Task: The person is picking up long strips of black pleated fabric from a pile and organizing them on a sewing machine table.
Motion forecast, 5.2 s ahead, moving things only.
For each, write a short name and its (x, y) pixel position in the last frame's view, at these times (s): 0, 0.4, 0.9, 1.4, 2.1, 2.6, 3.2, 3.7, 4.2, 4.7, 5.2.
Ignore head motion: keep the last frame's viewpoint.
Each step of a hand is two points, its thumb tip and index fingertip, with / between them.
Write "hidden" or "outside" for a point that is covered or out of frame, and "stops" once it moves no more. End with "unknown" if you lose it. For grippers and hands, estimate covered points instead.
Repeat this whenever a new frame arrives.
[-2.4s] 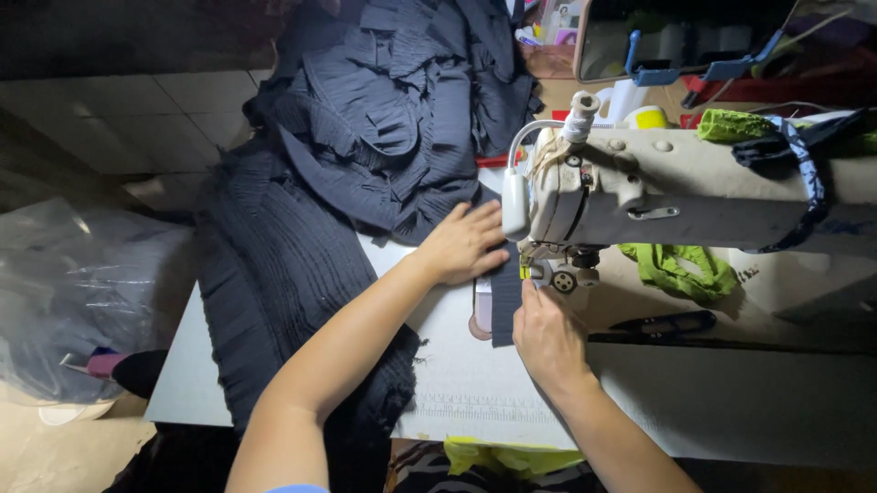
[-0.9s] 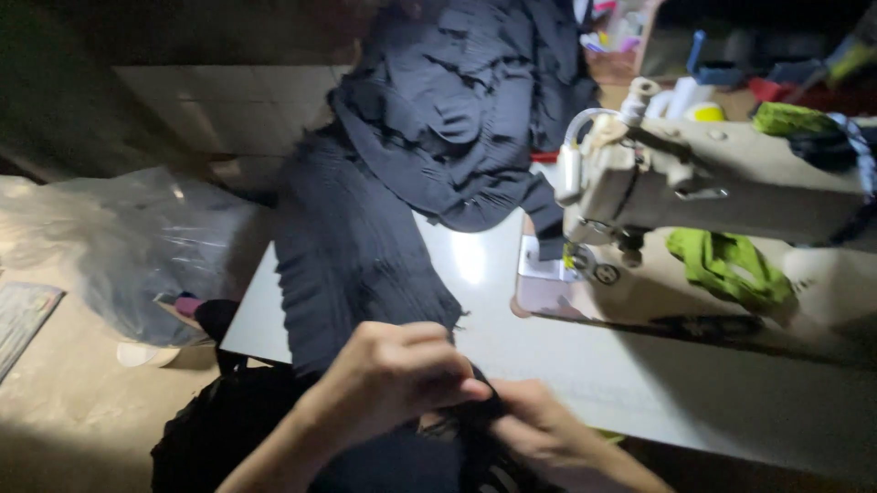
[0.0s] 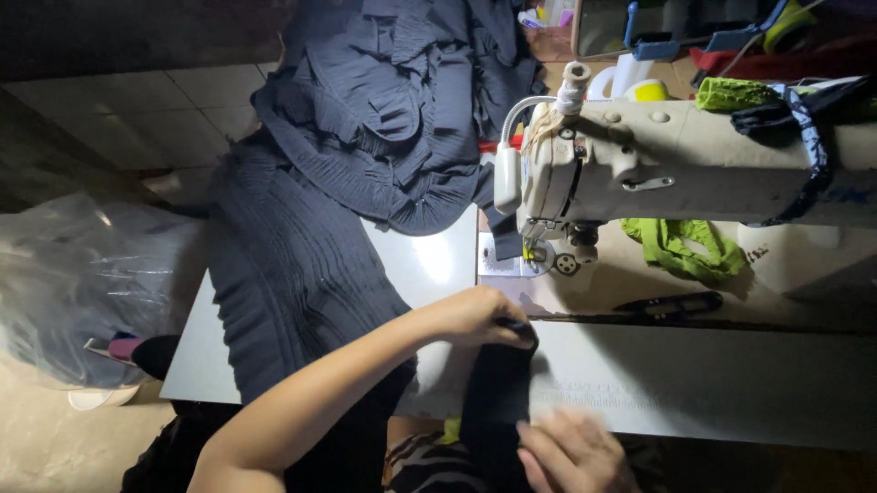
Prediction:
black pleated fabric strip: (500, 226) (500, 226) (500, 226) (500, 226) (500, 226) (476, 199) (386, 194) (368, 187) stops
black pleated fabric strip: (496, 400) (517, 392) (521, 385) (518, 367) (515, 363) (513, 349) (508, 328) (506, 296) (501, 247) (479, 206) (492, 201)
left hand: (527, 348)/(528, 340) (526, 325)/(537, 320) (531, 299)/(519, 300) (513, 287)/(515, 276) (515, 269)/(515, 255) (476, 195)/(473, 210) (376, 175)/(374, 150) (506, 261)/(506, 245) (512, 275)/(510, 269) (505, 258)/(516, 222) (353, 263)/(347, 262)
right hand: (515, 451)/(523, 436) (529, 348)/(541, 341) (534, 336)/(537, 316) (532, 306)/(528, 274) (529, 292)/(530, 265) (531, 290)/(531, 271) (530, 291)/(530, 268) (529, 287)/(528, 265) (526, 287)/(527, 265) (527, 290)/(527, 267) (534, 295)/(529, 273)

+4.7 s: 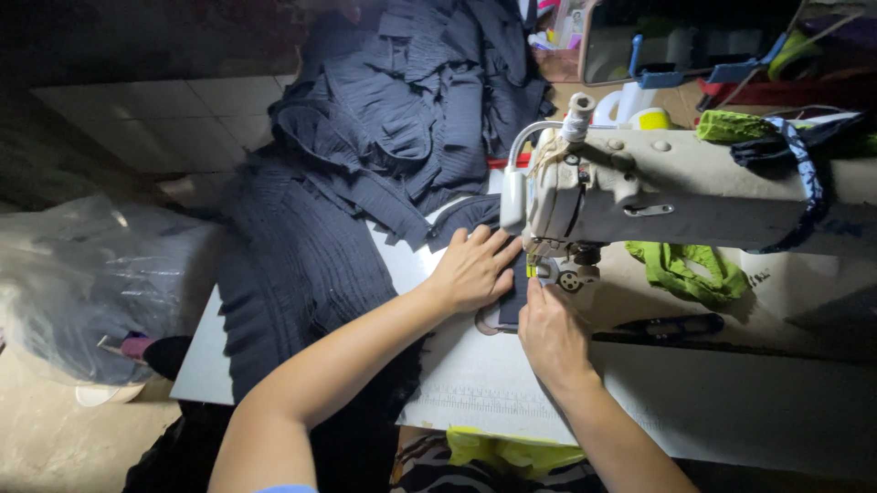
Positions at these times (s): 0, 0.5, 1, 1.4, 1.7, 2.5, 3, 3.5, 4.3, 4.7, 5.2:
black pleated fabric strip: hidden hidden hidden (258, 323) (303, 265) (584, 447) (464, 430) (501, 432) (522, 384) (523, 387) (515, 376)
stack of black pleated strips: (304, 274) (304, 274) (304, 274) (304, 274) (353, 285) (349, 273) stops
left hand: (511, 271)/(522, 236) (363, 271)/(358, 270) (266, 322)/(251, 340) (255, 291)/(261, 291) (294, 225)/(283, 225) (525, 467)/(534, 458) (389, 374)/(390, 363) (533, 407)/(539, 393) (534, 320)/(537, 316) (534, 313)/(540, 308) (525, 283)/(512, 287)
right hand: (531, 303)/(532, 281) (538, 309)/(534, 287) (467, 353)/(464, 337) (460, 370)/(457, 355) (455, 377)/(449, 363) (671, 418)/(639, 413) unknown

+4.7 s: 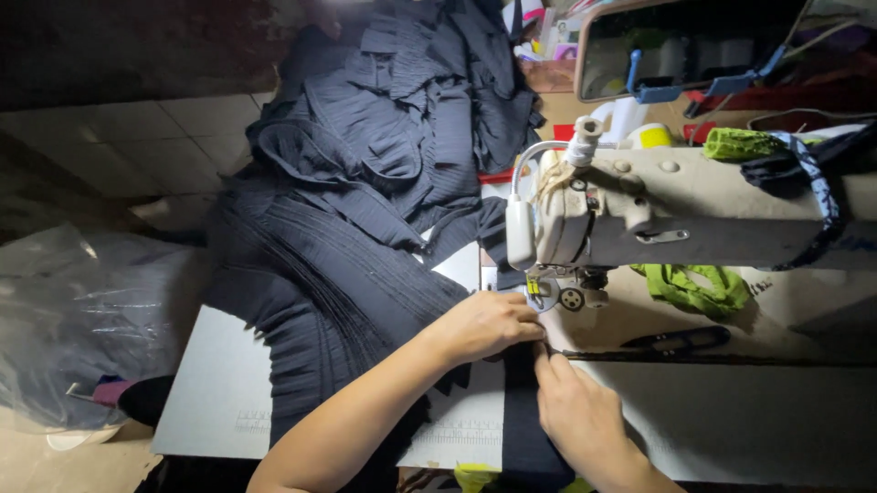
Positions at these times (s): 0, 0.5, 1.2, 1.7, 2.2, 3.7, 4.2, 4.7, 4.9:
black pleated fabric strip: (488, 223) (488, 223) (488, 223) (457, 212) (382, 173) (368, 209) stops
black pleated fabric strip: (528, 418) (518, 406) (524, 408) (514, 397) (515, 382) (518, 361) (510, 321) (503, 281) (501, 272)
left hand: (535, 339)/(541, 333) (525, 308)/(511, 312) (520, 299)/(511, 303) (497, 224)/(486, 213) (354, 125)/(331, 111) (517, 322)/(516, 321) (519, 325)/(514, 325) (523, 327)/(515, 327) (518, 319)/(510, 318)
right hand: (545, 382)/(540, 345) (534, 332)/(536, 302) (535, 328)/(534, 301) (536, 334)/(535, 309) (533, 331)/(535, 308) stops

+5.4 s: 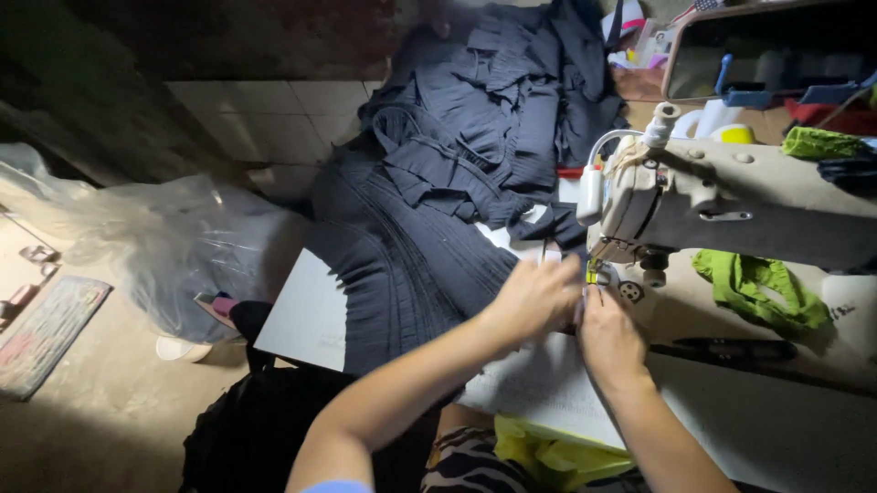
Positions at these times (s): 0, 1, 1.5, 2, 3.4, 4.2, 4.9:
black pleated fabric strip: hidden (448, 409) (559, 434) (662, 395) (560, 377) (576, 379) (567, 372)
left hand: (570, 298)/(582, 290) (461, 365)/(446, 381) (577, 443)/(574, 435) (567, 421)/(566, 419) (597, 334)/(592, 328) (589, 298)/(599, 298) (580, 278)/(588, 270)
right hand: (590, 308)/(589, 292) (445, 405)/(452, 420) outside/(577, 408) (727, 398)/(676, 392) (552, 449)/(560, 419) (596, 347)/(596, 312) (586, 318)/(598, 286)

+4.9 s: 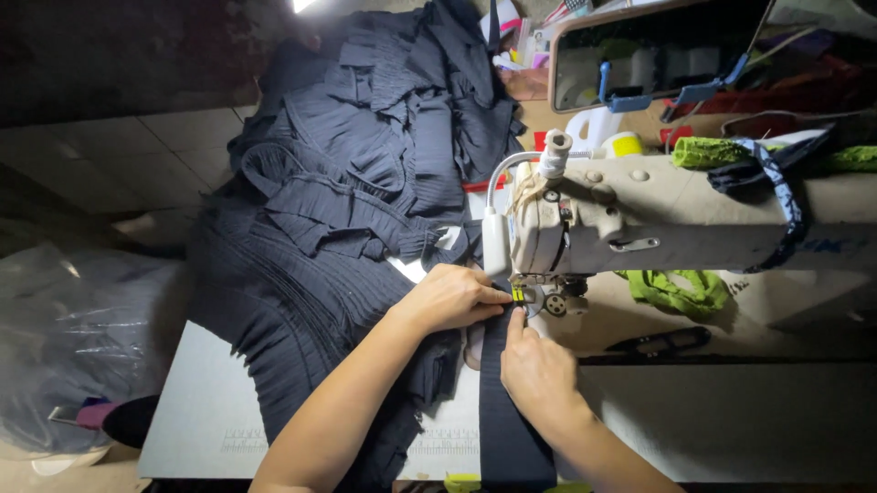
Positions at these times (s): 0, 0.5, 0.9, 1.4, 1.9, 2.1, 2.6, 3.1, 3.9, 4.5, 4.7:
black pleated fabric strip: (469, 242) (469, 242) (469, 242) (447, 224) (382, 206) (396, 233) (385, 212) (329, 200) (318, 214) hidden hidden
black pleated fabric strip: (507, 411) (509, 408) (508, 407) (502, 390) (501, 383) (498, 366) (495, 333) (456, 257) (427, 230) (407, 229) (407, 229)
left hand: (501, 309)/(508, 297) (486, 286)/(498, 280) (497, 284)/(483, 283) (453, 209)/(452, 217) (333, 165)/(337, 163) (417, 200)/(426, 205) (438, 210)/(431, 217) (354, 168)/(346, 177) (500, 290)/(494, 268) (283, 394)/(259, 426) (302, 421)/(303, 432)
right hand: (515, 344)/(521, 307) (515, 335)/(520, 308) (519, 335)/(520, 310) (521, 334)/(521, 314) (521, 334)/(522, 312) (521, 333)/(520, 310) (517, 334)/(519, 305) (520, 332)/(520, 306) (519, 326)/(517, 313) (502, 350)/(504, 348) (495, 353)/(493, 350)

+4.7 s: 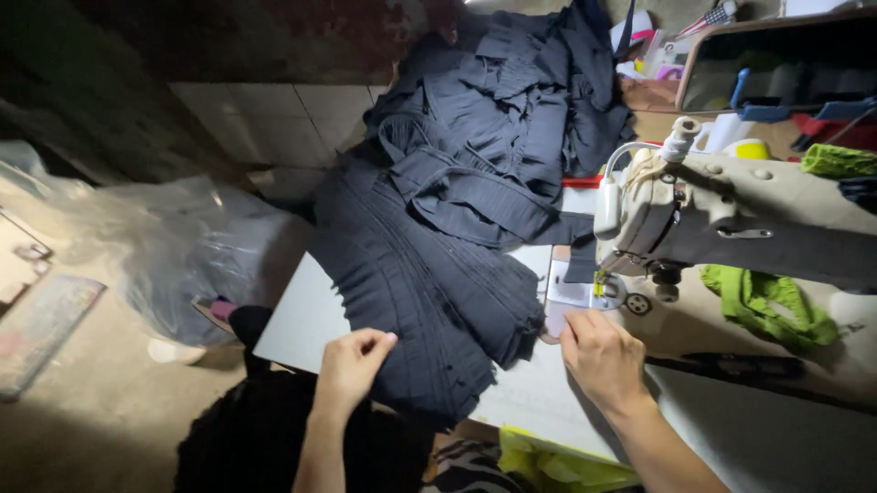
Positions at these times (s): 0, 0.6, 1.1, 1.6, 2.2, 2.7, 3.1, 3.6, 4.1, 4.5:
black pleated fabric strip: (391, 342) (396, 340) (501, 420) (653, 435) (466, 404) (582, 393) (587, 398) (583, 392) (578, 383) (577, 374)
left hand: (392, 339)/(390, 350) (396, 337)/(387, 354) (538, 427)/(533, 431) (482, 421)/(503, 422) (454, 380)/(470, 381) (613, 356)/(621, 350) (600, 335)/(609, 333) (601, 315)/(604, 313) (588, 284)/(595, 279) (591, 278)/(580, 274)
right hand: (571, 327)/(569, 324) (542, 353)/(534, 343) (542, 443)/(522, 400) (830, 434)/(781, 445) outside/(716, 479) (564, 465)/(571, 437) (603, 365)/(605, 362) (601, 369)/(602, 333) (594, 327)/(605, 295) (594, 324)/(603, 296)

